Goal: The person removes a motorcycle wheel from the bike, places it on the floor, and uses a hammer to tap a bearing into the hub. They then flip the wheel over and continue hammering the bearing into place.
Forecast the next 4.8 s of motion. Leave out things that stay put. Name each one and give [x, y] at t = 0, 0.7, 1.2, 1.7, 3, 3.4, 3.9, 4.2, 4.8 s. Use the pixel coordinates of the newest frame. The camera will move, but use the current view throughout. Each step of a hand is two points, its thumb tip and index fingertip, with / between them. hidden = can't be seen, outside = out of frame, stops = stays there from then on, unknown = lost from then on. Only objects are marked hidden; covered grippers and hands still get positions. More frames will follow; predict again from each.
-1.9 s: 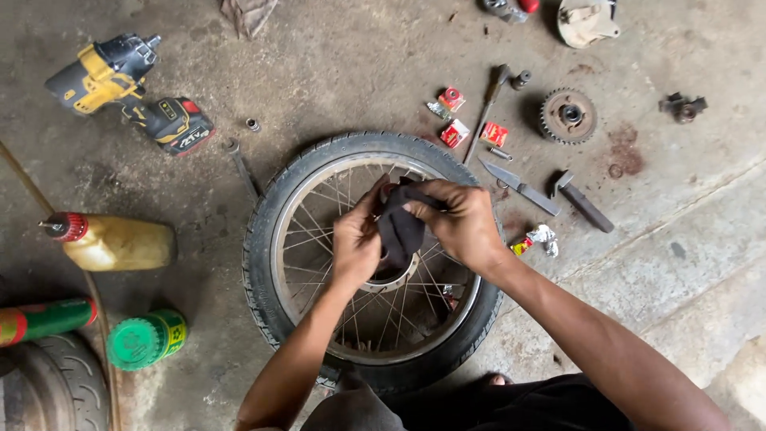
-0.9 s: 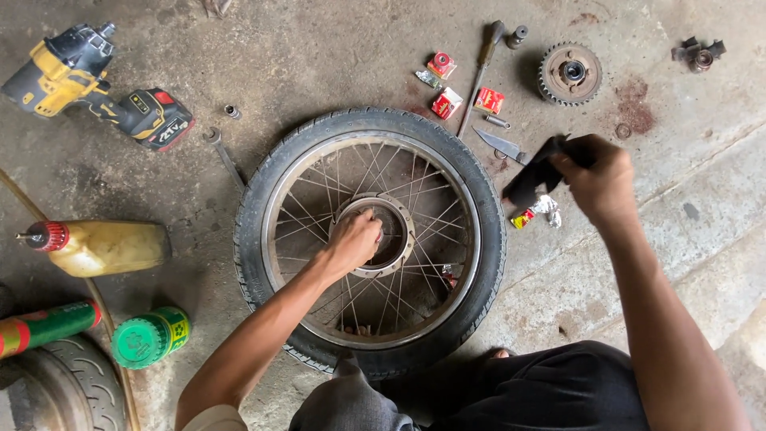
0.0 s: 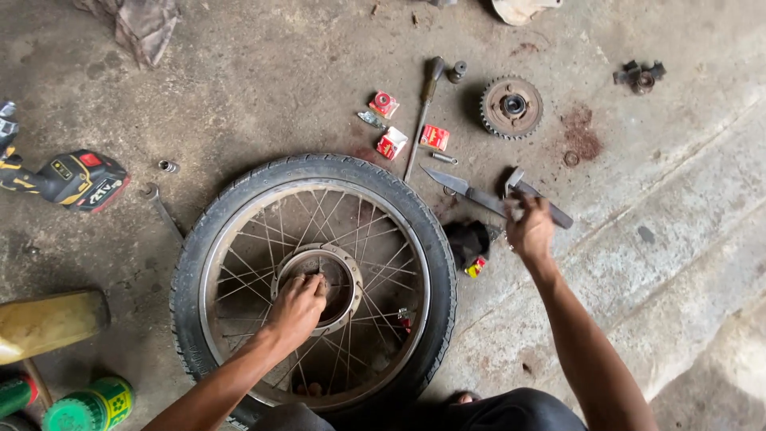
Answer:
small metal hammer: [537, 199] [474, 260] [463, 266] [466, 260] [314, 309] [324, 299] [345, 306] [323, 321] [341, 290]
dark metal socket driver: [457, 71] [457, 71] hidden hidden hidden hidden hidden [218, 331] [236, 312]
left hand: [314, 295]/[320, 283] [372, 168]/[381, 153] [452, 75]/[459, 67] [419, 159]/[407, 149] [310, 337]/[312, 304] [310, 338]/[312, 304] [284, 350]/[296, 317] [230, 332]/[226, 314] [257, 319]/[246, 300]
right hand: [499, 214]/[511, 197] [470, 271]/[481, 268] [462, 279]/[470, 279] [462, 273]/[477, 267] [326, 332]/[296, 300] [339, 324]/[313, 290] [351, 334]/[330, 297] [336, 348]/[307, 316] [356, 320]/[336, 285]

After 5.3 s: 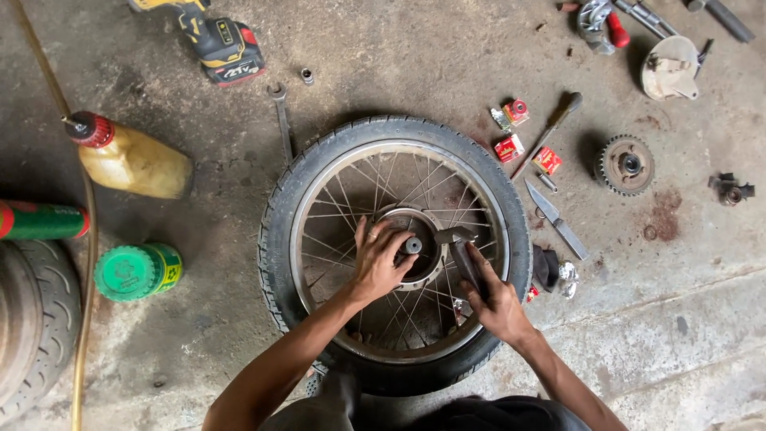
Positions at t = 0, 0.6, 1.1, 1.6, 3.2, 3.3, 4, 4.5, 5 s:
small metal hammer: [464, 260] [449, 266] [449, 267] [430, 267] [439, 267] [444, 264] [481, 264] [458, 257] [450, 253]
right hand: [461, 294]/[465, 252] [458, 295]/[458, 264] [479, 287]/[474, 280] [446, 292]/[447, 258] [448, 292]/[452, 265] [449, 290]/[452, 276] [473, 289]/[471, 292] [458, 293]/[462, 255] [459, 288]/[452, 254]

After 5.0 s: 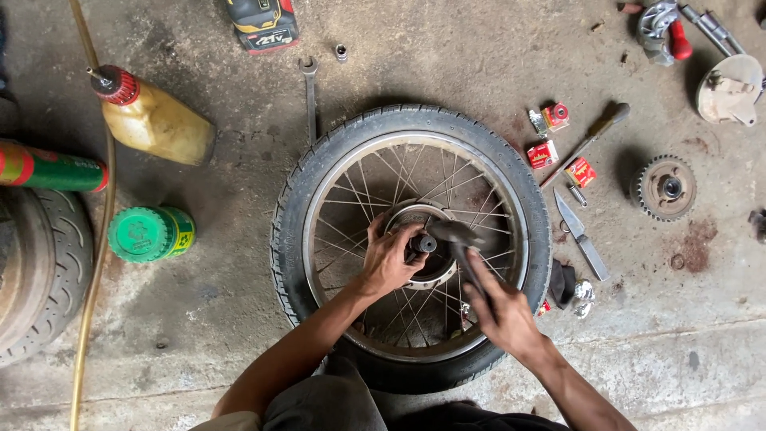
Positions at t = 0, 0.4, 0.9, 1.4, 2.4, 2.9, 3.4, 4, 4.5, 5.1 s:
red-sealed wheel bearing: hidden hidden hidden hidden hidden hidden [424, 250] [424, 250] [424, 250] [486, 254]
small metal hammer: [467, 261] [481, 261] [472, 253] [466, 256] [473, 266] [595, 407] [549, 415] [564, 358] [563, 386] [563, 386]
dark metal socket driver: [424, 244] [423, 246] [424, 245] [427, 246] [430, 249] [540, 271] [554, 285] [566, 299] stops
spoked motorcycle wheel with tire: [412, 247] [412, 247] [412, 247] [412, 247] [412, 247] [412, 247] [412, 247] [412, 247] [417, 260] [497, 181]
left hand: [426, 252]/[421, 226] [429, 252]/[420, 228] [431, 253]/[421, 228] [431, 255]/[424, 230] [434, 255]/[432, 233] [537, 281]/[556, 266] [547, 292]/[553, 299] [489, 237]/[481, 236] [257, 203]/[262, 228] [159, 150]/[212, 115]
right hand: [472, 298]/[469, 263] [478, 296]/[489, 264] [475, 294]/[485, 253] [475, 297]/[483, 256] [477, 303]/[488, 260] [599, 428]/[610, 419] outside [581, 353]/[602, 341] [562, 235]/[556, 221] outside/[719, 191]

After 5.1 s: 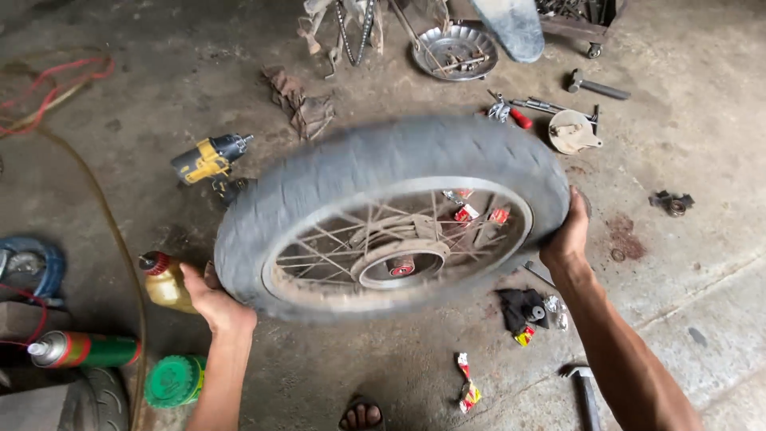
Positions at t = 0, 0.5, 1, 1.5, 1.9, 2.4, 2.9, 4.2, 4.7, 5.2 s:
spoked motorcycle wheel with tire: [394, 224] [400, 320] [386, 326] stops
steel knife: [542, 274] [542, 274] [542, 274] [542, 274] [525, 262] [421, 326] [419, 312] [418, 329] [522, 290] [571, 314]
left hand: [185, 262]/[213, 242] [221, 350]/[248, 329] [233, 354]/[254, 337] [309, 299]/[300, 287] [348, 343]/[340, 328] [327, 331]/[325, 321] [321, 331]/[320, 322] [318, 331]/[317, 323] [310, 333]/[306, 324] [311, 329]/[309, 321]
right hand: [567, 181]/[544, 186] [520, 276]/[509, 276] [489, 305]/[498, 317] [541, 304]/[546, 308] [530, 273]/[540, 268] [443, 339]/[442, 332] [432, 316]/[437, 310] [429, 324]/[434, 320] [520, 305]/[520, 292] [520, 312]/[520, 293]

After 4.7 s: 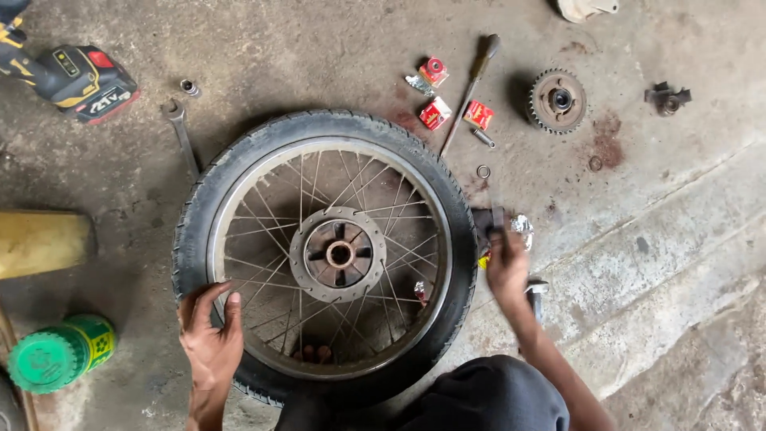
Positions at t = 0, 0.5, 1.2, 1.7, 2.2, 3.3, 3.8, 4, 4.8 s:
black cloth rag: [483, 225] [493, 222] [335, 255] [326, 299] [381, 261] [335, 261] [324, 273] [447, 170] [508, 269]
steel knife: [497, 215] [544, 233] stops
left hand: [236, 298]/[228, 288] [235, 296]/[230, 288] [211, 302]/[205, 293] [291, 316]/[289, 289] [320, 343]/[330, 332] [228, 305]/[236, 295] [216, 311]/[222, 299] [186, 313]/[198, 318] [465, 253]/[494, 244]
right hand: [495, 236]/[495, 220] [488, 234]/[491, 213] [356, 238]/[351, 219] [329, 323]/[336, 296] [375, 261]/[371, 249] [365, 239]/[359, 239] [358, 216]/[342, 208] [444, 175]/[429, 168] [498, 264]/[508, 260]

